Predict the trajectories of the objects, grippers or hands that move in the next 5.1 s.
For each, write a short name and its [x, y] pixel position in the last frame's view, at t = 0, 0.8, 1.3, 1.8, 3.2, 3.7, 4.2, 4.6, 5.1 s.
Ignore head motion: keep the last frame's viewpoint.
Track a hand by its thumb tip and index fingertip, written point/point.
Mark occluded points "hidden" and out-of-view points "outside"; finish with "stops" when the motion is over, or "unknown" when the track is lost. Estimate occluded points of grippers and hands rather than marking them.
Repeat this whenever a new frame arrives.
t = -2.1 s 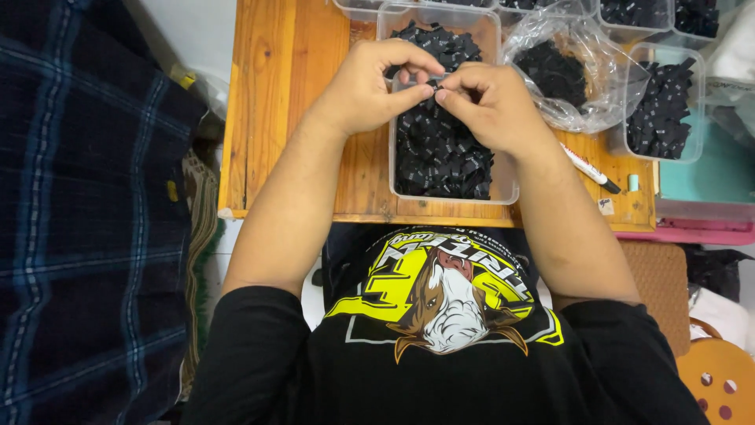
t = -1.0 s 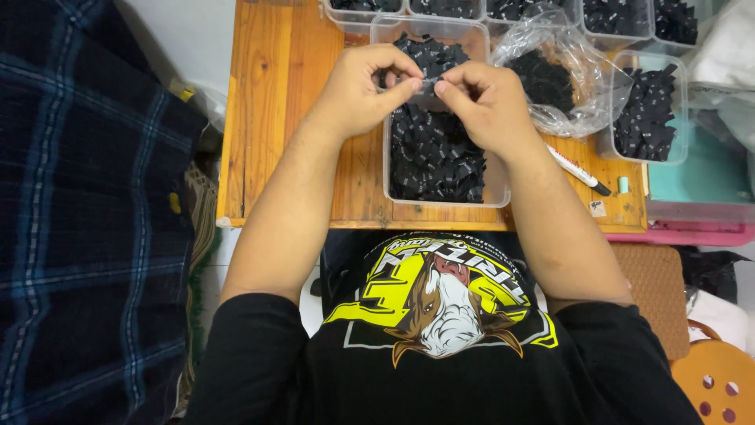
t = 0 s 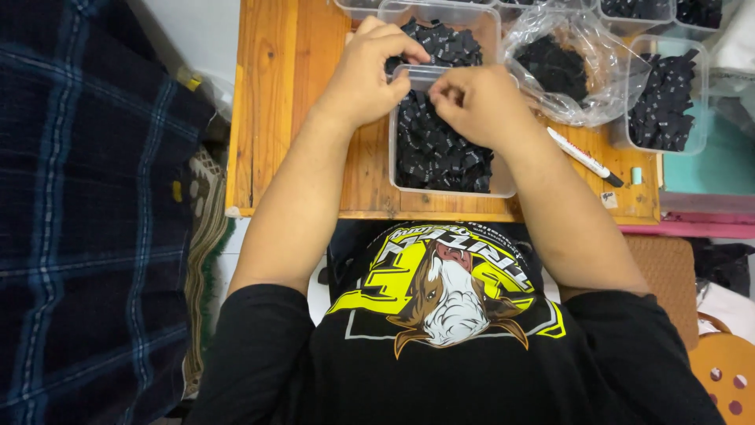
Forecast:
small black fabric label: hidden hidden hidden hidden [431, 89] [440, 74] [426, 77] [429, 77] [434, 78]
left hand: [404, 72]/[428, 64] [404, 71]/[424, 73] [404, 69]/[423, 71] [403, 71]/[420, 73] [414, 106]/[413, 111] [424, 79]/[429, 75] [416, 64]/[420, 60] [418, 71]/[430, 68] [431, 82]/[434, 71]
right hand: [436, 99]/[432, 101] [425, 107]/[430, 107] [428, 149]/[410, 127] [421, 121]/[422, 121] [437, 94]/[445, 82] [443, 82]/[466, 69] [431, 93]/[440, 46] [433, 81]/[452, 62] [434, 86]/[439, 49]

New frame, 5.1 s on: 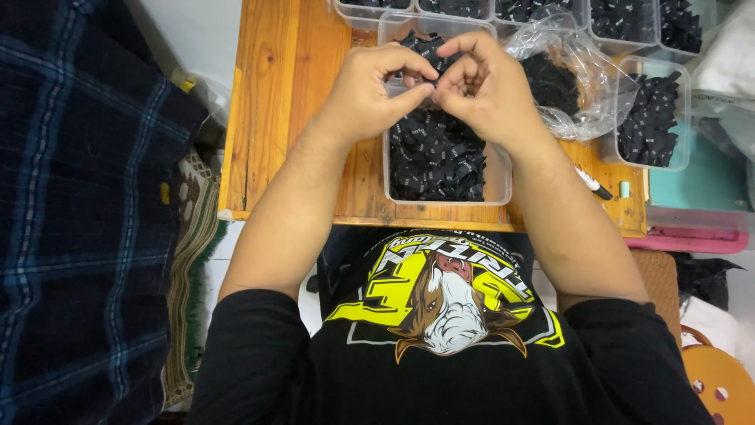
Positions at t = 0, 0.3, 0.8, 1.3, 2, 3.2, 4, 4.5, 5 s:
small black fabric label: [434, 85] [432, 82] [449, 66] hidden hidden hidden hidden hidden hidden
small black fabric label: hidden hidden hidden hidden hidden [435, 99] [438, 88] [460, 66] hidden
left hand: [431, 89]/[435, 78] [431, 78]/[433, 60] [424, 69]/[428, 56] [414, 64]/[419, 62] [413, 67]/[420, 68] [437, 104]/[432, 104] [430, 83]/[428, 89] [421, 70]/[421, 76] [421, 73]/[419, 79]
right hand: [434, 93]/[440, 57] [436, 87]/[438, 79] [454, 68]/[459, 72] [458, 57]/[460, 58] [434, 141]/[415, 118] [431, 106]/[441, 117] [439, 98]/[447, 99] [464, 65]/[468, 80] [464, 62]/[463, 70]

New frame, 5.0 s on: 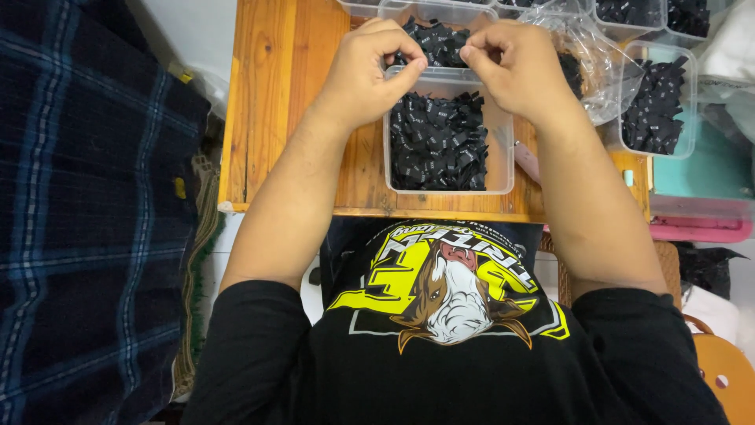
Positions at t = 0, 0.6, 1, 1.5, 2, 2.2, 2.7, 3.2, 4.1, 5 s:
small black fabric label: hidden hidden hidden hidden [436, 81] [434, 78] [437, 81] [456, 59] hidden hidden
left hand: [423, 61]/[421, 67] [414, 67]/[423, 65] [416, 68]/[424, 67] [419, 68]/[431, 68] [436, 86]/[430, 84] [437, 86]/[428, 84] [431, 78]/[425, 82] [423, 80]/[427, 86] [394, 73]/[424, 71] [415, 71]/[425, 72]
right hand: [466, 50]/[466, 57] [431, 135]/[425, 115] [428, 147]/[423, 116] [432, 113]/[431, 111] [441, 82]/[441, 91] [439, 79]/[445, 91] [440, 85]/[445, 85] [458, 63]/[459, 74] [436, 101]/[433, 102] [436, 90]/[442, 95]

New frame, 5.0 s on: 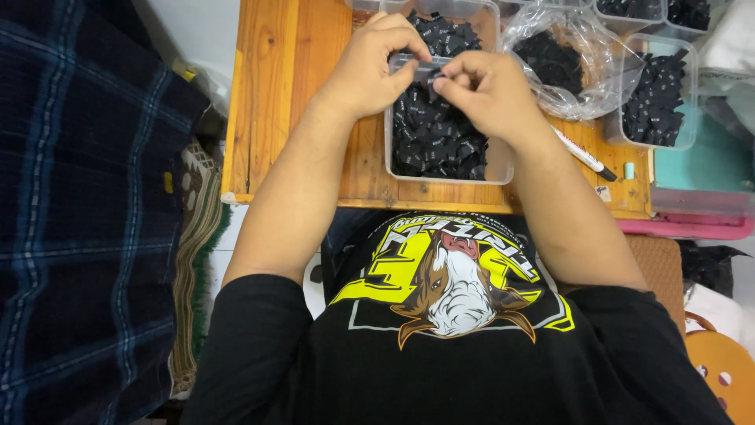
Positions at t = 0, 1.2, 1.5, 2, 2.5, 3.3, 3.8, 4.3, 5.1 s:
left hand: [416, 62]/[426, 63] [400, 63]/[426, 61] stops
right hand: [437, 82]/[443, 87] [438, 114]/[439, 112] [432, 113]/[418, 101] [429, 115]/[418, 101] [427, 114]/[423, 109] [430, 86]/[430, 88] [439, 78]/[437, 42] [478, 43]/[472, 25] [428, 113]/[424, 107]

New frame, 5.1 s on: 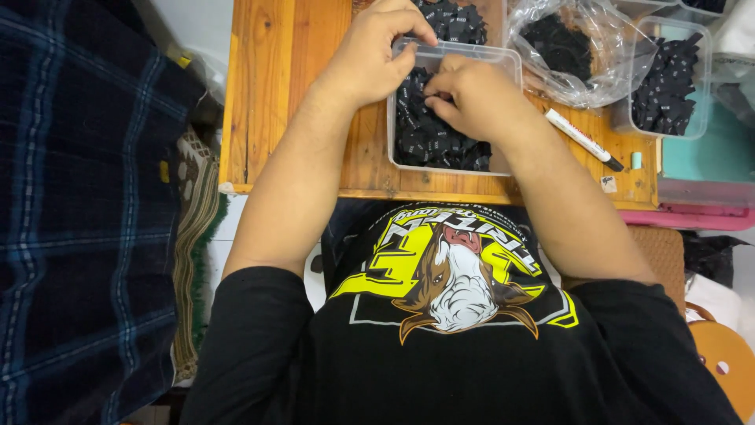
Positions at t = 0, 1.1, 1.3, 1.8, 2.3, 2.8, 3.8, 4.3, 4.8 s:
right hand: [431, 101]/[428, 95] [461, 39]/[449, 46] [466, 30]/[450, 34] [444, 65]/[439, 63] [430, 105]/[430, 103] [422, 116]/[424, 113] [426, 83]/[424, 80] [434, 94]/[427, 94] [431, 107]/[428, 105]

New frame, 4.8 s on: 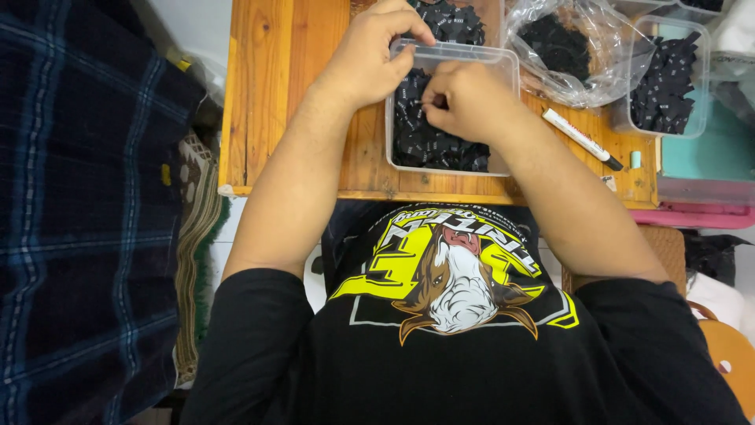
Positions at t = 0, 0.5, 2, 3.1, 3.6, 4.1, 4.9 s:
left hand: [405, 48]/[428, 47] [405, 50]/[428, 47] [404, 48]/[429, 45] [429, 53]/[429, 56] [425, 60]/[431, 56] [431, 40]/[432, 46] outside
right hand: [429, 108]/[427, 106] [441, 55]/[441, 44] [418, 96]/[421, 91] [438, 57]/[445, 74] [435, 68]/[440, 80] [439, 68]/[460, 82] [433, 68]/[451, 83]

